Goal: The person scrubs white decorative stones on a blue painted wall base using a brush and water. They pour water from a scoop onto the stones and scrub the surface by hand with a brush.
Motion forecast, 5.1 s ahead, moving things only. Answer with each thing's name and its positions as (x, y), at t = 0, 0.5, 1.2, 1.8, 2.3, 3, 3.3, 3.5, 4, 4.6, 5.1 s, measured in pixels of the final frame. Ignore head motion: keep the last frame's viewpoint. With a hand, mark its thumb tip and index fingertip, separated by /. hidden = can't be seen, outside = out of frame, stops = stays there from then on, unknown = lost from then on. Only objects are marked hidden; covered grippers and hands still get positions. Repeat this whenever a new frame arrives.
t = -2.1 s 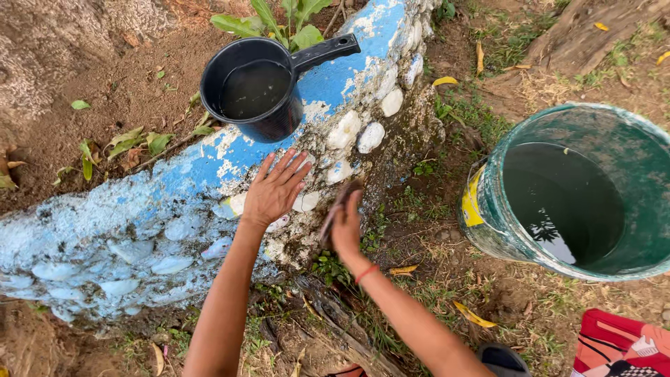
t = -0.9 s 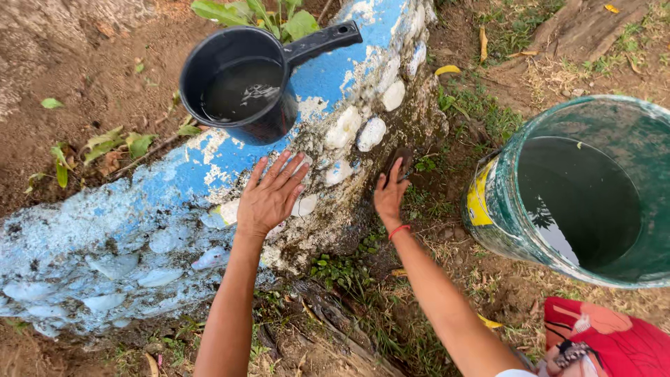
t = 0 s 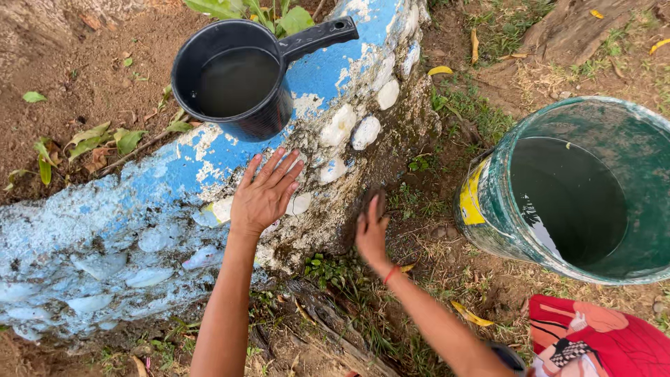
brown scrub brush: (371, 210) (353, 223) (364, 186) (403, 162) (380, 192) (378, 206) (374, 222) (401, 172) (344, 229) (343, 215) (365, 209)
left hand: (297, 184)/(302, 159) (298, 183)/(303, 159) (298, 184)/(303, 159) (302, 182)/(307, 158) (301, 182)/(305, 158) (301, 182)/(305, 159) (301, 183)/(305, 160) (302, 184)/(307, 160) (299, 185)/(304, 162) (297, 187)/(302, 162) (268, 80)/(261, 91)
right hand: (358, 219)/(374, 195) (343, 228)/(359, 204) (360, 188)/(379, 166) (385, 170)/(406, 150) (374, 203)/(382, 180) (368, 219)/(375, 197) (367, 233)/(368, 211) (387, 183)/(398, 163) (338, 228)/(352, 203) (340, 226)/(348, 201) (368, 195)/(369, 187)

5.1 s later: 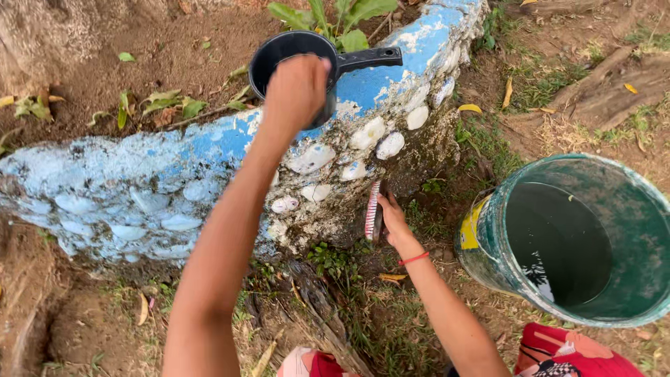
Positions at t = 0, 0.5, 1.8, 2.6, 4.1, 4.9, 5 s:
brown scrub brush: (376, 210) (381, 174) (414, 138) (416, 132) (344, 206) (376, 194) (365, 204)
left hand: (324, 76)/(315, 84) (334, 40)/(328, 53) (369, 140)/(377, 113) (373, 138)/(379, 110) stops
right hand: (382, 198)/(384, 192) (381, 169)/(402, 156) (409, 141)/(440, 135) (416, 128)/(442, 120) (357, 187)/(379, 174) (380, 187)/(401, 178) (372, 196)/(394, 185)

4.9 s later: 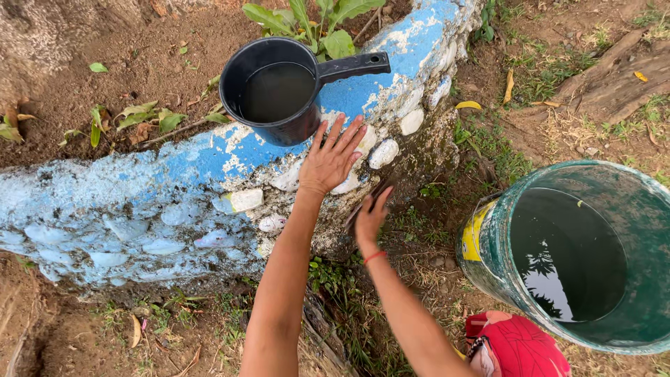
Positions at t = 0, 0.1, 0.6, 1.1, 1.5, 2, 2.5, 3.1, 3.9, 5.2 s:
brown scrub brush: (366, 206) (355, 219) (394, 201) (417, 185) (399, 210) (367, 220) (369, 229) (388, 215) (388, 241) (386, 234)
left hand: (361, 153)/(366, 125) (361, 153)/(366, 124) (362, 151)/(367, 121) (364, 148)/(370, 119) (367, 149)/(372, 120) (367, 150)/(372, 121) (367, 148)/(372, 120) (368, 150)/(371, 125) (284, 101)/(284, 104) (309, 46)/(321, 75)
right hand: (370, 200)/(391, 189) (362, 209)/(384, 197) (384, 194)/(405, 180) (407, 189)/(426, 174) (391, 207)/(406, 189) (363, 223)/(377, 203) (361, 234)/(373, 212) (381, 224)/(390, 203) (386, 228)/(397, 212) (390, 221)/(401, 210)

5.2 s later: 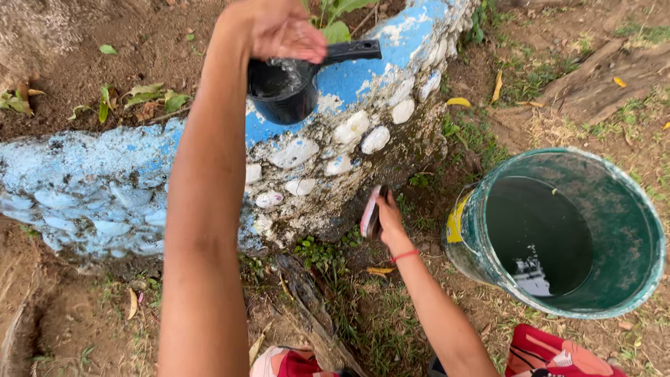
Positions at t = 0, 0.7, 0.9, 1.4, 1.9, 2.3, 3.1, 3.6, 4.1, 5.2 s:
brown scrub brush: (374, 212) (367, 175) (346, 190) (337, 200) (331, 220) (313, 229) (345, 230) (403, 168) (340, 224) (346, 229)
left hand: (309, 22)/(319, 49) (341, 140)/(333, 137) (321, 165)/(324, 139) (318, 164)/(324, 137) (319, 162)/(326, 136) (318, 163)/(325, 136) (320, 162)/(326, 136) (321, 160)/(327, 133) (323, 160)/(328, 135) (304, 61)/(305, 70)
right hand: (378, 198)/(389, 190) (367, 166)/(383, 159) (354, 171)/(374, 154) (338, 198)/(361, 182) (328, 224)/(340, 203) (321, 228)/(332, 204) (340, 240)/(347, 220) (393, 177)/(401, 156) (335, 229)/(333, 209) (341, 218)/(354, 197)

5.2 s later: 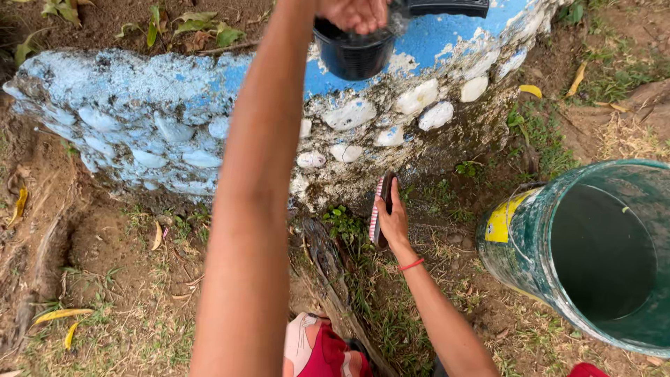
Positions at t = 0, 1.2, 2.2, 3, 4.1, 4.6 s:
brown scrub brush: (381, 208) (376, 207) (324, 184) (330, 184) hidden (327, 208)
left hand: (379, 11)/(377, 21) (366, 8)/(361, 36) (322, 153)/(307, 114) (320, 148)/(300, 113) (317, 147)/(304, 113) (314, 146)/(299, 113)
right hand: (378, 196)/(396, 176) (370, 194)/(392, 175) (324, 205)/(322, 182) (326, 202)/(318, 181) (276, 215)/(271, 203) (308, 213)/(289, 206)

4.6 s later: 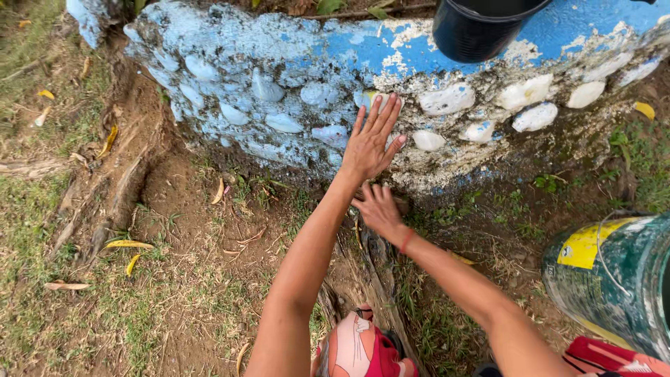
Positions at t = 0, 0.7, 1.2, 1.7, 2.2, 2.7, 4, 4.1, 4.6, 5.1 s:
brown scrub brush: (389, 203) (381, 199) (376, 188) (356, 170) (349, 186) (326, 186) (335, 174) (325, 176) (341, 184) (331, 170)
left hand: (403, 135)/(397, 99) (400, 135)/(401, 102) (391, 128)/(398, 105) (302, 220)/(312, 212) (330, 221)/(338, 220) (323, 180)/(335, 187) (341, 167)/(318, 181) (336, 171)/(313, 183) (353, 184)/(325, 188) (341, 168)/(315, 174)
right hand: (369, 204)/(351, 193) (359, 203)/(341, 196) (367, 196)/(347, 181) (359, 190)/(343, 171) (353, 193)/(340, 172) (369, 216)/(356, 198) (350, 48)/(352, 64) (356, 41)/(357, 53) outside (342, 57)/(339, 52)

